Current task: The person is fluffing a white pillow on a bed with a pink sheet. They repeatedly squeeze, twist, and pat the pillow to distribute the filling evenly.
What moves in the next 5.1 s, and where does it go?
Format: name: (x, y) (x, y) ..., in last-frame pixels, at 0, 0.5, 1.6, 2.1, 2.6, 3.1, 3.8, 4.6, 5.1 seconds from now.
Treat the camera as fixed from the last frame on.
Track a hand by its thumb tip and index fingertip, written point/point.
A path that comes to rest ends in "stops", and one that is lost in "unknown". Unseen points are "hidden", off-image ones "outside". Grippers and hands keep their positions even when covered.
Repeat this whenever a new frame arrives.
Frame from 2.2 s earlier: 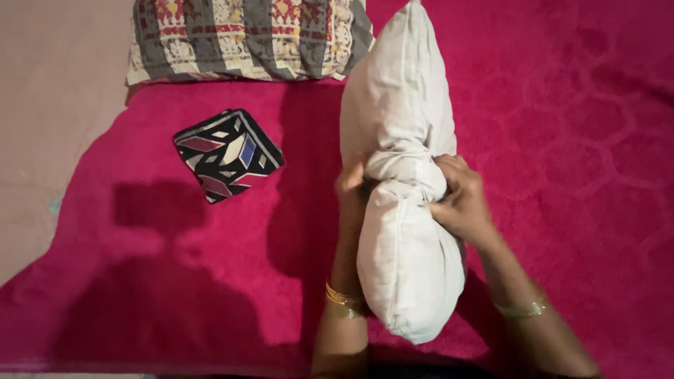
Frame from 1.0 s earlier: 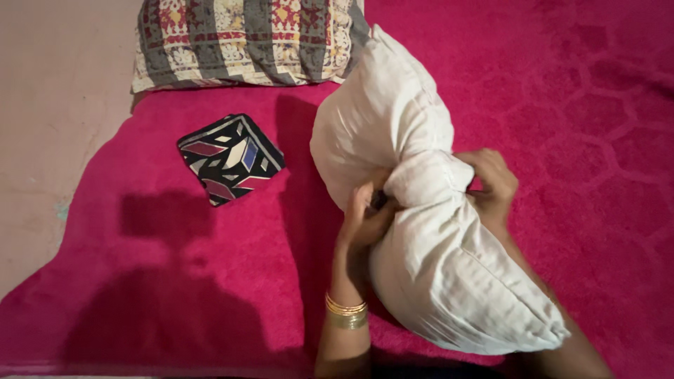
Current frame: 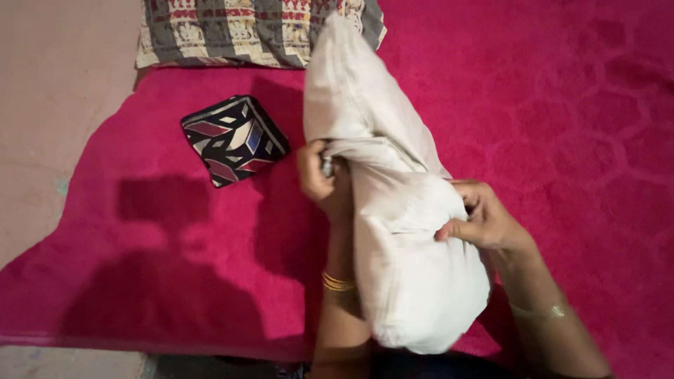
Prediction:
white pillow: (392, 184) (415, 169) (416, 171) (419, 170) (422, 162) (406, 162) (394, 173) (395, 189) (391, 194)
left hand: (334, 158)/(325, 145) (404, 187)/(402, 154) (400, 190)/(407, 172) (420, 192)/(409, 160) (384, 169)/(377, 152) (387, 178)/(389, 164) (387, 220)/(379, 206) (345, 259)/(344, 247) (313, 249)/(312, 233)
right hand: (434, 230)/(423, 204) (435, 174)/(444, 151) (430, 195)/(436, 164) (441, 181)/(453, 162) (483, 162)/(500, 162) (435, 176)/(428, 156) (422, 252)/(416, 217) (438, 213)/(448, 189) (456, 229)/(463, 208)

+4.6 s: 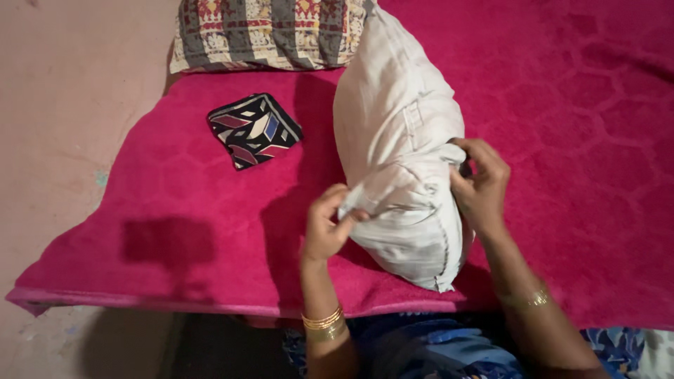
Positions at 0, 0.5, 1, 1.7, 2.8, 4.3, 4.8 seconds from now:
left hand: (360, 212)/(360, 200) (333, 203)/(332, 187) (345, 200)/(338, 188) (378, 203)/(366, 173) (378, 217)/(383, 190) (378, 205)/(374, 188) (384, 192)/(374, 156)
right hand: (440, 170)/(448, 149) (455, 179)/(460, 158) (464, 154)/(478, 142) (429, 188)/(430, 173) (430, 180)/(430, 161) (444, 164)/(448, 145) (430, 184)/(431, 141)

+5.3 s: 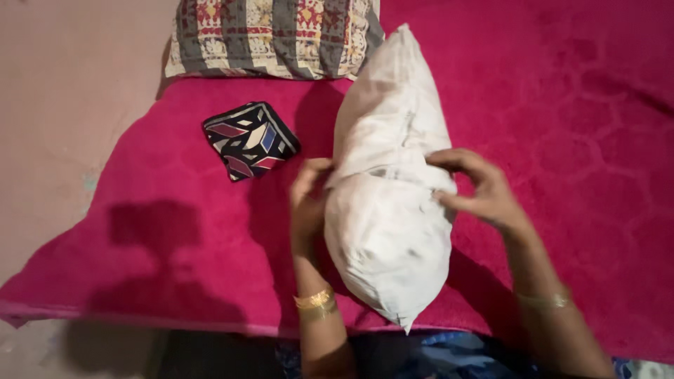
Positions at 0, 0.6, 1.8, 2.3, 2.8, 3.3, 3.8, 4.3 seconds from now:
left hand: (341, 178)/(340, 168) (345, 192)/(335, 173) (388, 195)/(384, 179) (377, 193)/(373, 170) (350, 192)/(327, 178) (382, 216)/(383, 200) (380, 211)/(383, 200) (358, 186)/(355, 166)
right hand: (432, 197)/(434, 174) (421, 196)/(421, 161) (407, 190)/(412, 176) (402, 204)/(406, 181) (426, 198)/(428, 180) (410, 227)/(409, 183) (402, 226)/(401, 189) (428, 217)/(424, 200)

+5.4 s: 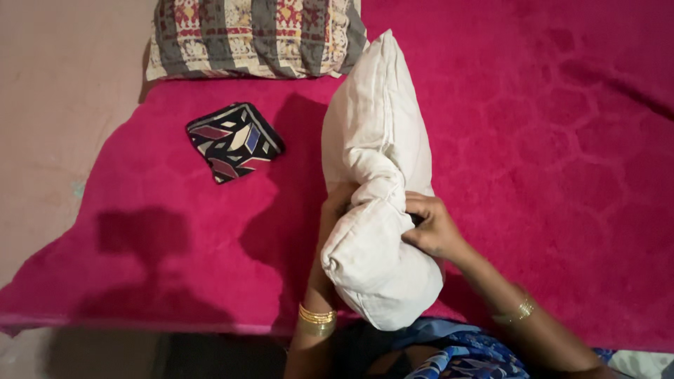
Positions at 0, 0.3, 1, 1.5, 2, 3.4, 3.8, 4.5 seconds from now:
white pillow: (379, 179) (375, 179) (384, 169) (389, 163) (395, 171) (398, 159) (404, 155) (396, 154)
left hand: (372, 226)/(366, 215) (327, 190)/(316, 190) (333, 212)/(332, 199) (364, 140)/(358, 128) (377, 144)/(374, 135) (382, 162)/(380, 146) (369, 157)/(360, 139) (357, 183)/(350, 171)
right hand: (401, 231)/(385, 209) (419, 215)/(426, 198) (430, 198)/(438, 179) (396, 143)/(401, 126) (400, 154)/(400, 146) (400, 163)/(407, 139) (436, 145)/(442, 124) (457, 201)/(455, 162)

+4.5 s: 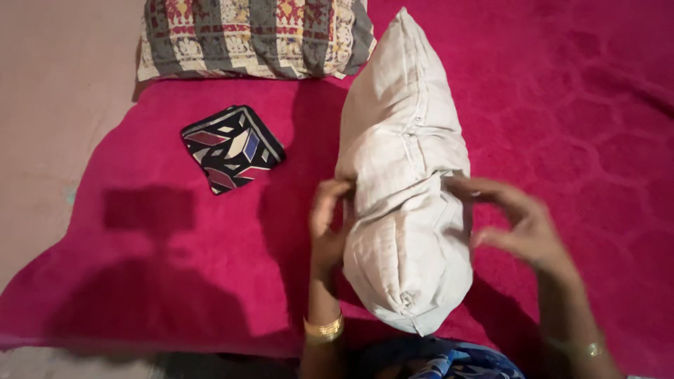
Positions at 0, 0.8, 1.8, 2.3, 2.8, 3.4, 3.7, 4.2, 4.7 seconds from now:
white pillow: (405, 177) (402, 185) (418, 201) (429, 203) (433, 205) (427, 204) (425, 202) (432, 195) (442, 186)
left hand: (361, 208)/(354, 194) (380, 277)/(381, 249) (347, 182)/(341, 161) (404, 144)/(404, 127) (405, 139)/(397, 120) (408, 156)/(397, 137) (393, 150)/(369, 147) (419, 163)/(412, 142) (414, 178)/(414, 162)
right hand: (472, 232)/(471, 189) (433, 278)/(434, 252) (480, 170)/(479, 148) (440, 163)/(451, 132) (439, 149)/(448, 113) (441, 169)/(444, 147) (465, 164)/(455, 154) (446, 169)/(441, 150) (525, 122)/(552, 124)

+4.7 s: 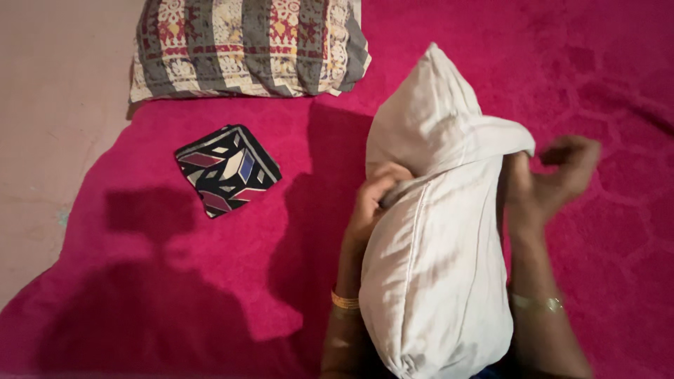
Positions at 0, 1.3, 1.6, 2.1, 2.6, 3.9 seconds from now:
white pillow: (437, 211) (431, 222) (421, 220) (429, 225) (435, 224) (436, 216)
left hand: (409, 202)/(408, 186) (382, 244)/(379, 227) (390, 239)/(392, 225) (366, 247)/(362, 231) (369, 256)/(368, 240) (388, 282)/(387, 267)
right hand: (522, 145)/(550, 148) (497, 208)/(503, 191) (429, 273)/(435, 235) (497, 241)/(511, 222) (502, 235)/(519, 219) (468, 254)/(486, 233)

